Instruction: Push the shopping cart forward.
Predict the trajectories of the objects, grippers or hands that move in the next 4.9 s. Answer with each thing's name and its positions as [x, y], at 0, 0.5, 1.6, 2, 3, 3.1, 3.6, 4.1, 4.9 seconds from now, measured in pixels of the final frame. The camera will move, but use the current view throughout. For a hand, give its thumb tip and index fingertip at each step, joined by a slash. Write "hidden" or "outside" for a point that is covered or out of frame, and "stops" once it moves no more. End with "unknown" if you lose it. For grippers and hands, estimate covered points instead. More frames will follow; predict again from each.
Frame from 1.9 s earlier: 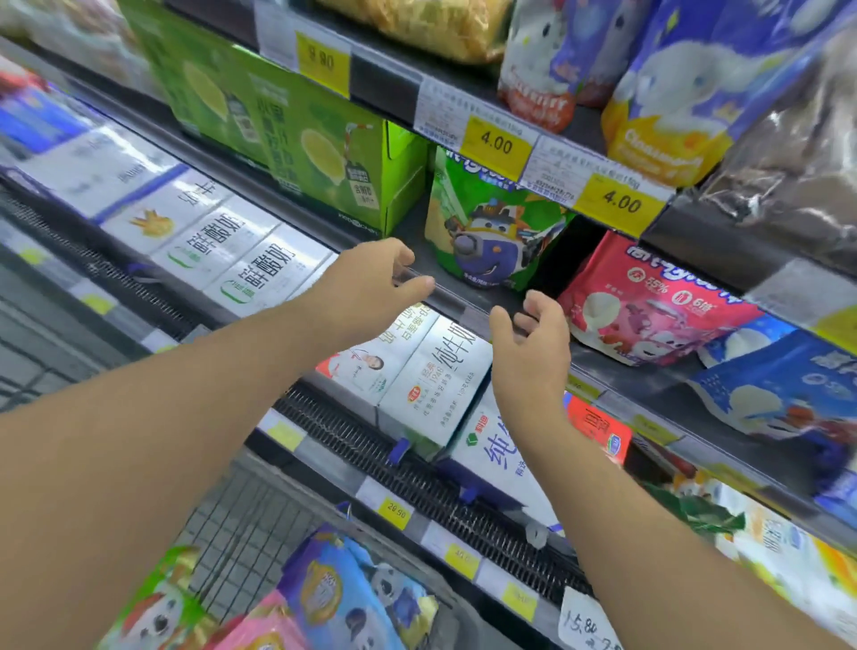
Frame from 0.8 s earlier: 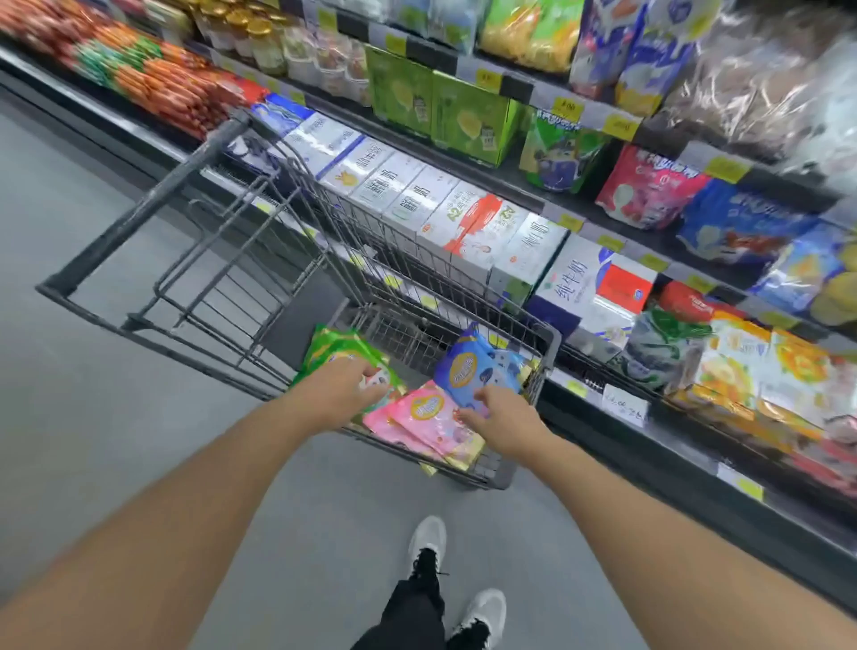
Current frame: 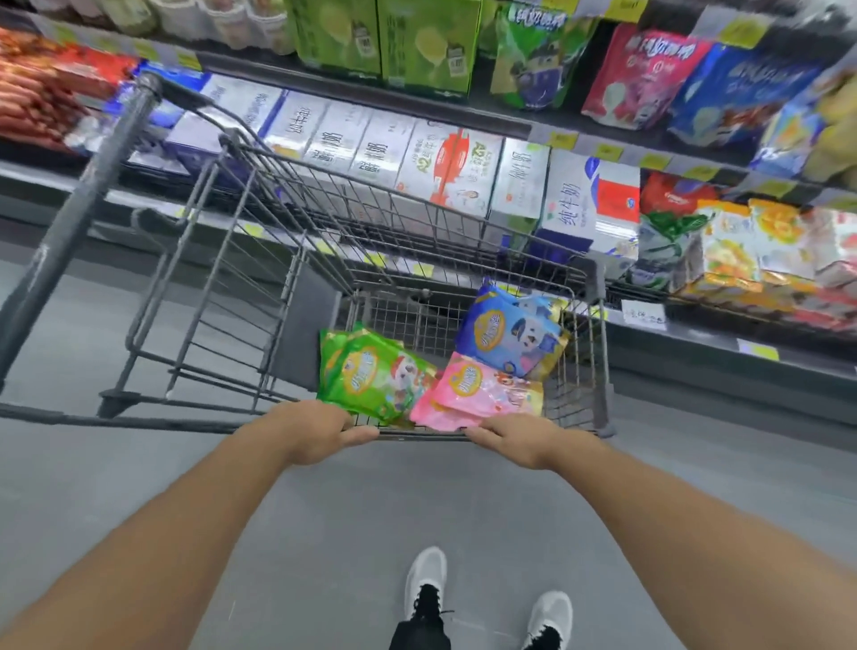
gray wire shopping cart: [355, 288] [441, 321] outside outside outside outside outside outside outside
left hand: [379, 432]/[337, 447] [459, 461]/[413, 477] outside outside outside outside outside outside outside
right hand: [468, 430]/[481, 442] [545, 463]/[543, 462] outside outside outside outside outside outside outside

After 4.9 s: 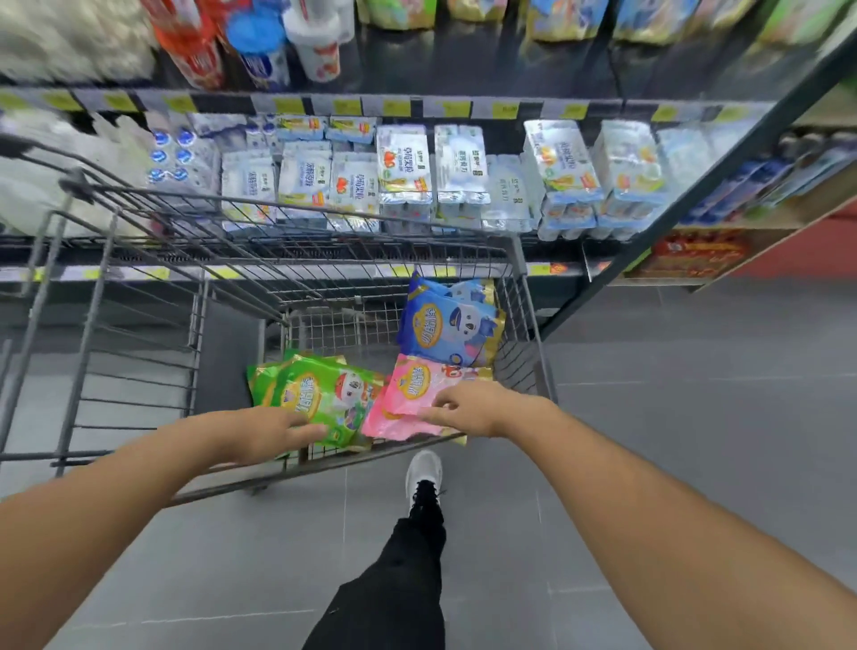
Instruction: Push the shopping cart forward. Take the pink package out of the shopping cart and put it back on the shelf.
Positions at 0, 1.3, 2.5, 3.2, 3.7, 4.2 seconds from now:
pink cheese stick pouch: [428, 386] [440, 382] [300, 348] [302, 354] [251, 343] [315, 138]
pink cheese stick pouch: [388, 420] [388, 420] [421, 407] [415, 401] [389, 335] [473, 90]
left hand: [326, 428]/[309, 435] [431, 390]/[417, 419] [314, 349]/[297, 356] [319, 356]/[303, 360] [264, 351]/[249, 354] [317, 150]/[306, 149]
right hand: [417, 413]/[438, 417] [438, 324]/[435, 320] [430, 386]/[432, 369] [438, 400]/[435, 389] [414, 344]/[409, 328] [480, 133]/[481, 126]

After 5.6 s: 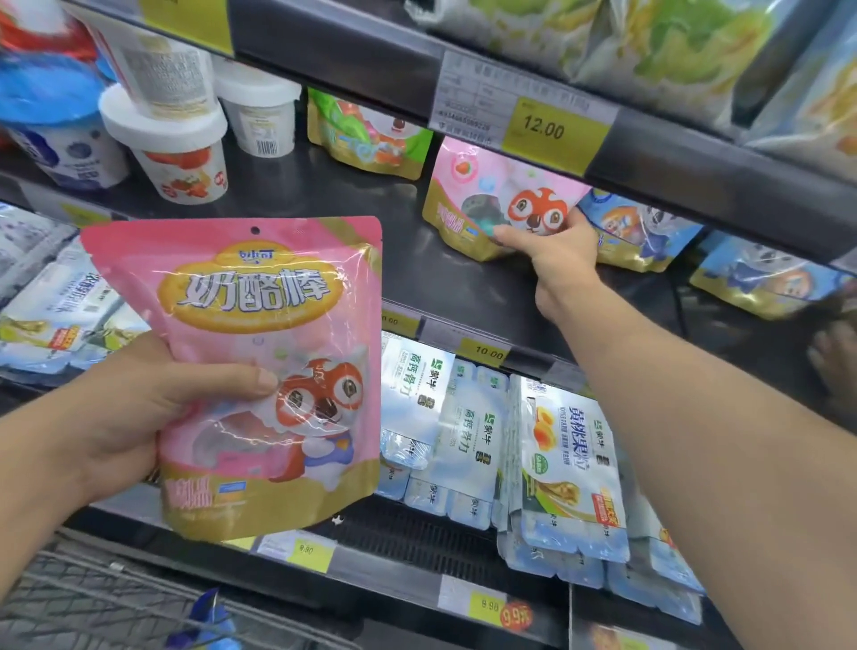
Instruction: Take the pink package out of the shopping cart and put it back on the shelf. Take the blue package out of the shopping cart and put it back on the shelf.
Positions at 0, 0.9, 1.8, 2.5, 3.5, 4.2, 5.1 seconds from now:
pink cheese stick pouch: [261, 375] [474, 221] [488, 216] [477, 228] stops
blue cheese stick pouch: [208, 623] [208, 623] [208, 623] [208, 623] outside outside outside
left hand: [268, 413]/[291, 347] [480, 183]/[456, 161] [455, 273]/[417, 218] outside outside outside outside
right hand: [490, 236]/[526, 207] [492, 241]/[529, 209] [490, 286]/[533, 252] [45, 605]/[118, 534] outside outside outside

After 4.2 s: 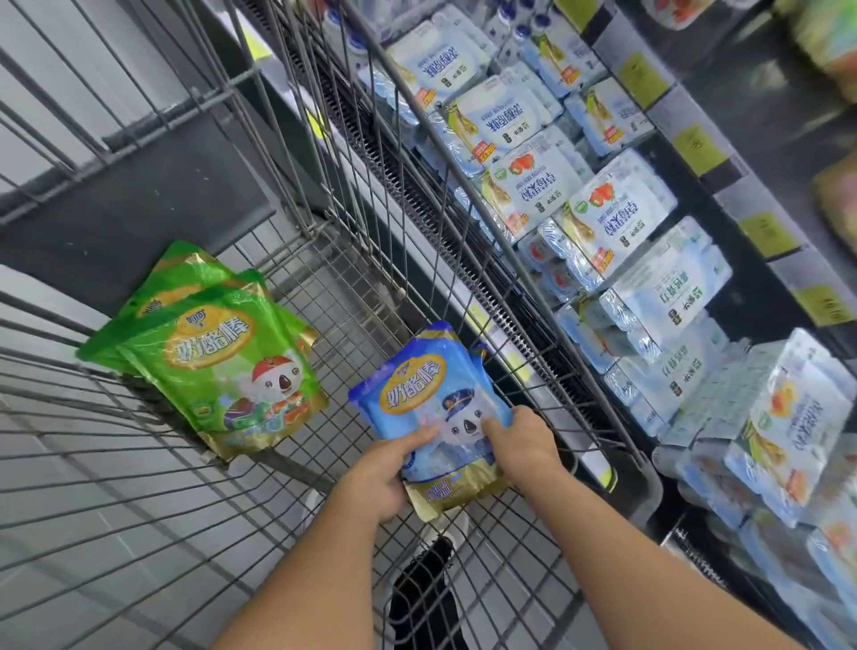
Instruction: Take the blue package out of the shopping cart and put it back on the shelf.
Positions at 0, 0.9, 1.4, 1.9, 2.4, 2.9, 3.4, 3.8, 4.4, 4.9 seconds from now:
blue cheese stick pouch: [435, 422] [245, 281] [246, 294] [252, 311] [161, 191] outside outside outside outside outside
blue cheese stick pouch: [482, 373] [440, 425] [406, 451] [403, 447] [425, 394] outside outside outside outside outside
left hand: [444, 437]/[445, 433] [255, 294]/[231, 283] [259, 308]/[242, 290] [266, 320]/[252, 294] [146, 228]/[186, 181] [845, 207]/[841, 149] outside outside/[833, 256] outside/[850, 272] outside
right hand: [486, 419]/[501, 430] [447, 451]/[485, 425] [406, 471]/[431, 461] [413, 482]/[418, 459] [439, 437]/[460, 425] outside outside outside outside outside

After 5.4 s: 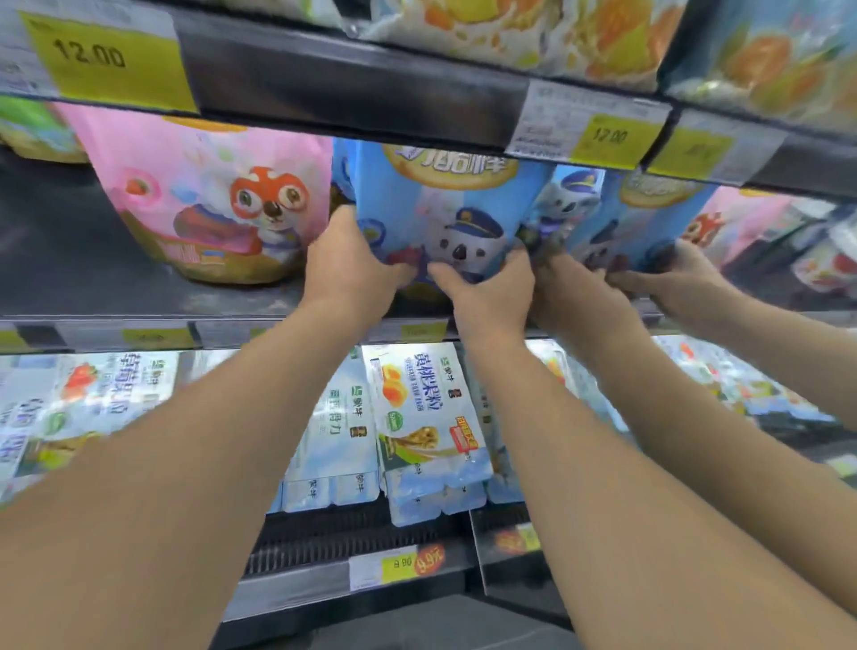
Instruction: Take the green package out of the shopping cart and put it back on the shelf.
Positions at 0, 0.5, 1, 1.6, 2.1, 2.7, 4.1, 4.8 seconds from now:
left hand: [421, 262]/[375, 229] [389, 294]/[324, 241] unknown
right hand: [433, 270]/[478, 245] [439, 282]/[501, 263] unknown

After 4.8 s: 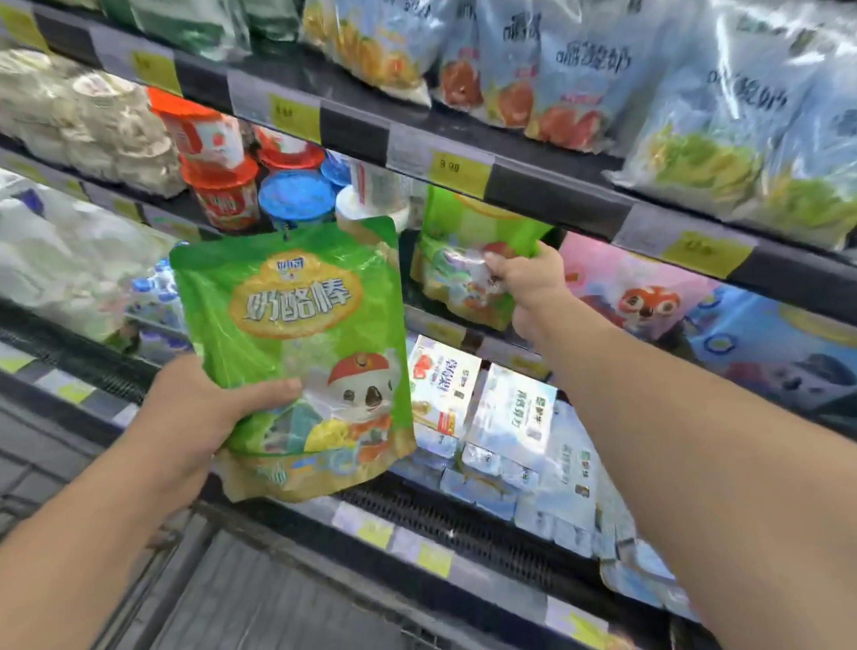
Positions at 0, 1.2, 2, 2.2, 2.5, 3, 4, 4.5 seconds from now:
green cheese stick pouch: [475, 257] [527, 250] stops
green cheese stick pouch: [301, 359] [432, 292] [468, 242] [472, 247] stops
left hand: [298, 395]/[286, 360] [424, 327]/[414, 301] [455, 281]/[411, 246] [454, 286]/[409, 251] [544, 331]/[525, 302] [584, 312]/[551, 283] [729, 380]/[709, 336] [635, 350]/[614, 332]
right hand: [483, 266]/[488, 255] [445, 334]/[465, 310] [473, 300]/[499, 269] [493, 304]/[525, 274] [630, 346]/[677, 329] [618, 321]/[656, 318] [760, 387]/[806, 383] [740, 392]/[784, 398]

